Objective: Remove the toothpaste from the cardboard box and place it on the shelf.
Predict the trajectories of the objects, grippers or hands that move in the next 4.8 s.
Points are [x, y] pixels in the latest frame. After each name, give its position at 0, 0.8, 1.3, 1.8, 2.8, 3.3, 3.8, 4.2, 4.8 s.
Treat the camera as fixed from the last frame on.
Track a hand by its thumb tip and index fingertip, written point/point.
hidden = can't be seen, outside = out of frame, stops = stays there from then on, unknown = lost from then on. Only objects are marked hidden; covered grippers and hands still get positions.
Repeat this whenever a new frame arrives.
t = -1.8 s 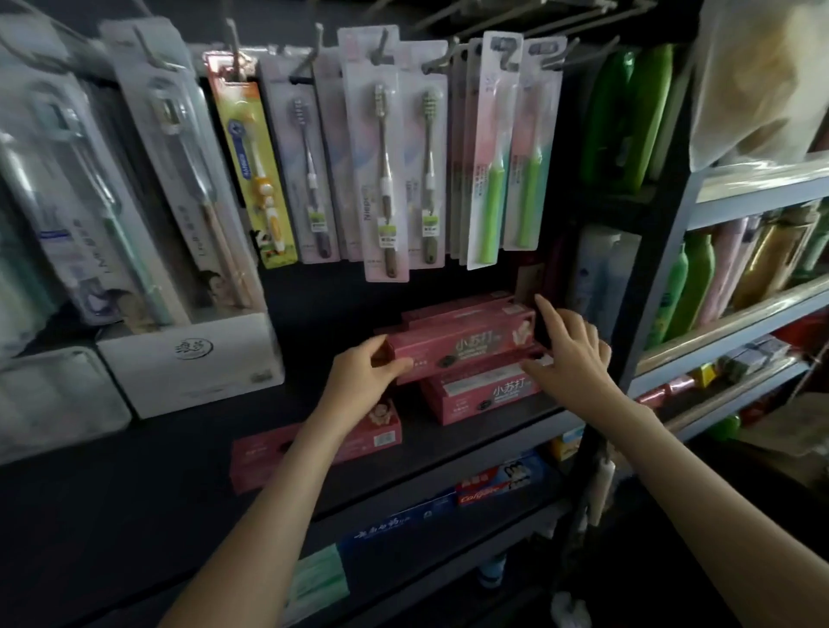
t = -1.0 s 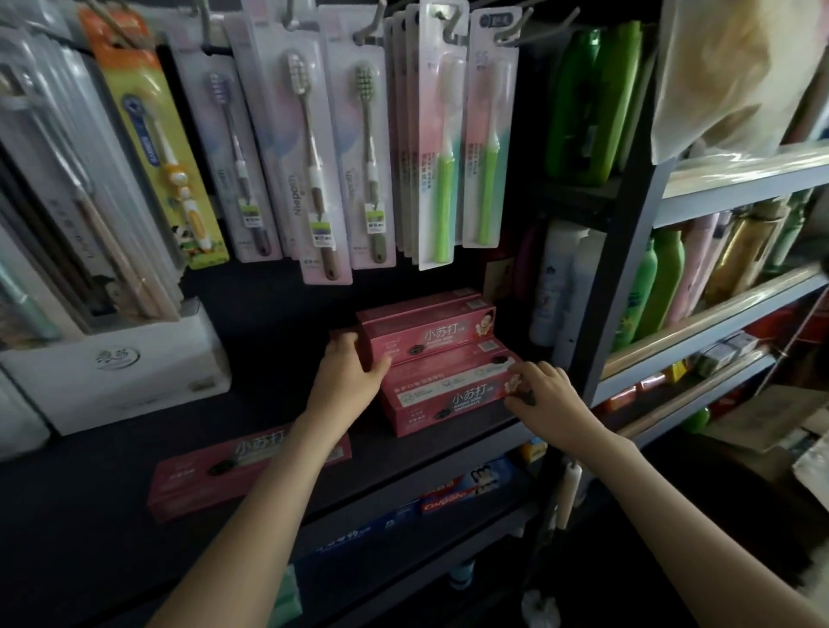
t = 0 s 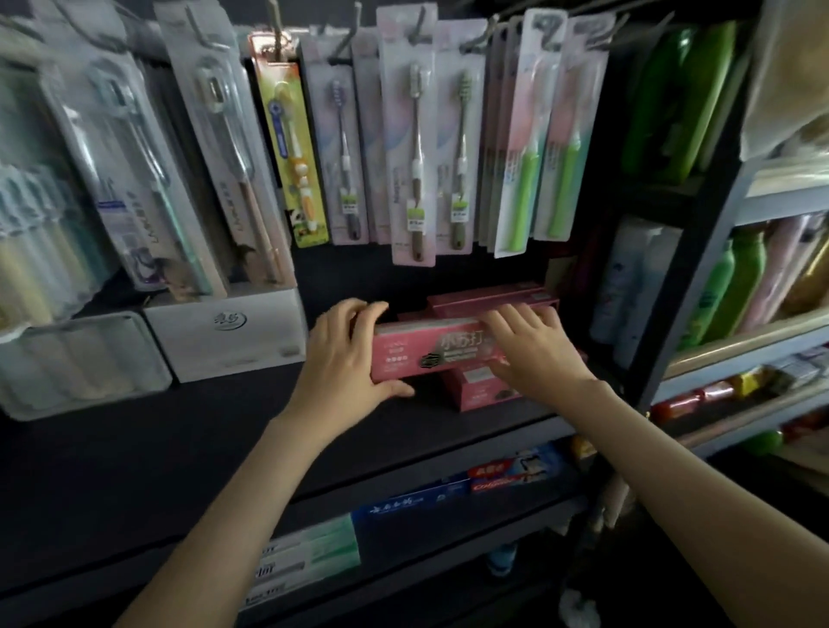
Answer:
pink toothpaste box: [447, 346] [500, 329] stops
pink toothpaste box: hidden hidden hidden hidden outside outside outside [566, 428] [519, 351]
left hand: [405, 385]/[379, 308] [454, 349]/[439, 327] [549, 445]/[547, 410] outside outside outside outside [535, 430]/[520, 391] [480, 372]/[459, 337]
right hand: [502, 378]/[494, 332] [562, 346]/[533, 309] [604, 429]/[601, 401] outside outside outside outside [605, 457]/[586, 395] [564, 346]/[594, 309]

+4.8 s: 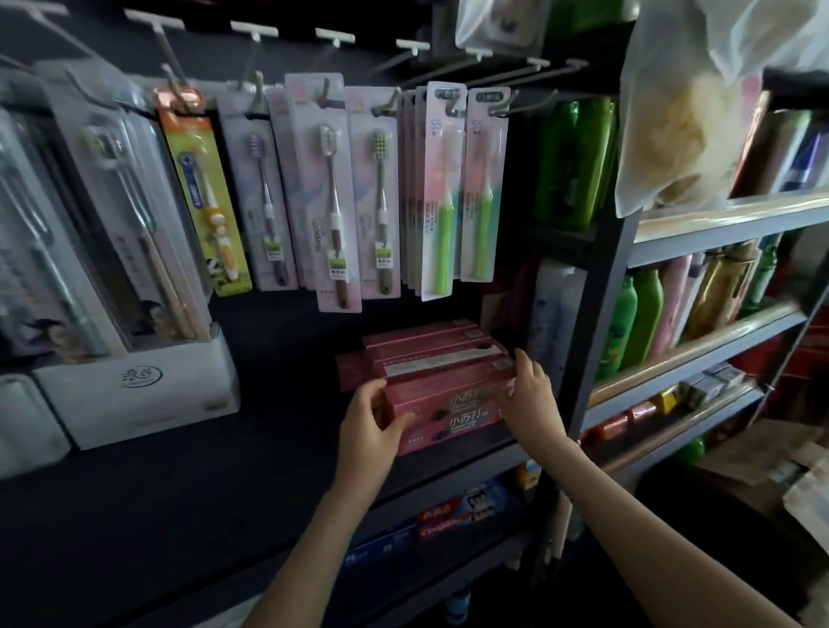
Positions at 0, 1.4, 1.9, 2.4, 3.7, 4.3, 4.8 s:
pink toothpaste box: outside outside outside outside outside outside [216, 560]
pink toothpaste box: outside outside outside outside outside outside [326, 539]
left hand: [412, 416]/[391, 381] outside outside outside outside outside [268, 580]/[233, 528]
right hand: [494, 383]/[519, 345] outside outside outside outside outside [361, 574]/[345, 490]

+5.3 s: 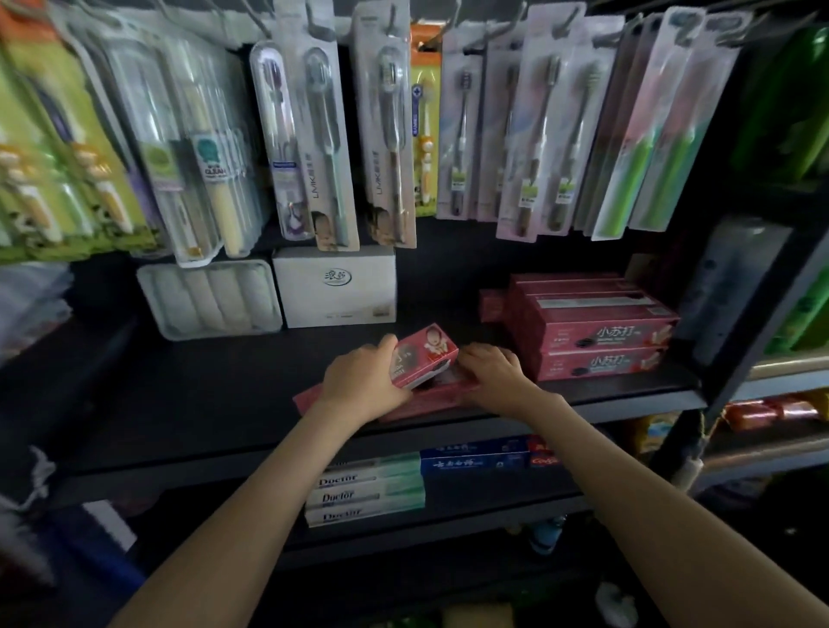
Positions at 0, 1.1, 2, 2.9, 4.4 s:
pink toothpaste box: [380, 370] [437, 386] [437, 386] [437, 386] [599, 284]
pink toothpaste box: [438, 391] [596, 283] [587, 273] [588, 271] [597, 254]
left hand: [415, 385]/[396, 350] [550, 285]/[530, 268] [544, 274]/[531, 255] [536, 307]/[515, 276] [527, 290]/[528, 260]
right hand: [455, 395]/[449, 344] [657, 277]/[674, 248] [660, 291]/[655, 269] [657, 297]/[666, 258] [659, 282]/[668, 265]

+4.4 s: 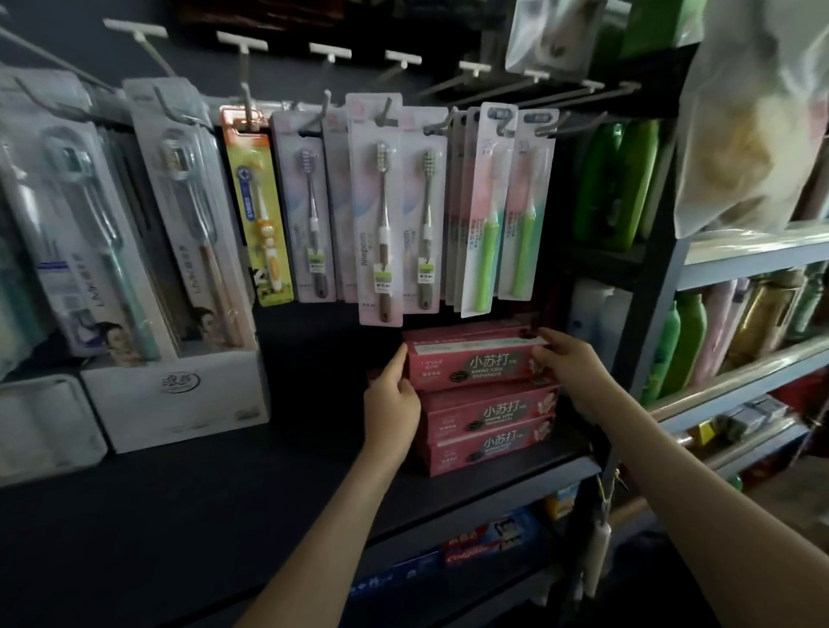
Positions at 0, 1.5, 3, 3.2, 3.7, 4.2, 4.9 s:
pink toothpaste box: hidden outside outside outside outside outside [495, 375]
left hand: [403, 378]/[402, 342] outside outside outside outside outside [443, 382]/[414, 366]
right hand: [534, 351]/[540, 331] outside outside unknown

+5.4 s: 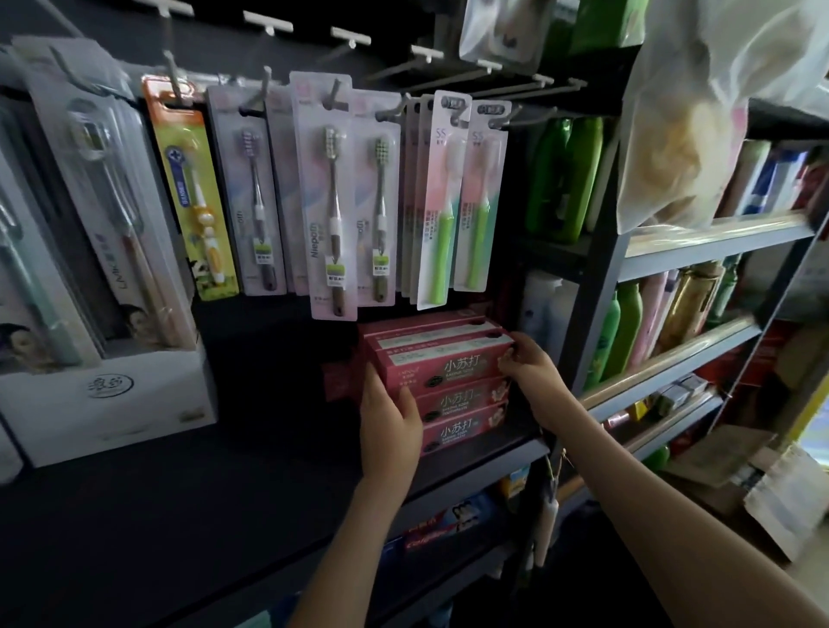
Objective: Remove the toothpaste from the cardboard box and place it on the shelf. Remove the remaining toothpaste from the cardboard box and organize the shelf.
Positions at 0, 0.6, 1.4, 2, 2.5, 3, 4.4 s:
left hand: [404, 385]/[370, 355] outside outside outside outside outside outside
right hand: [498, 364]/[500, 338] outside unknown

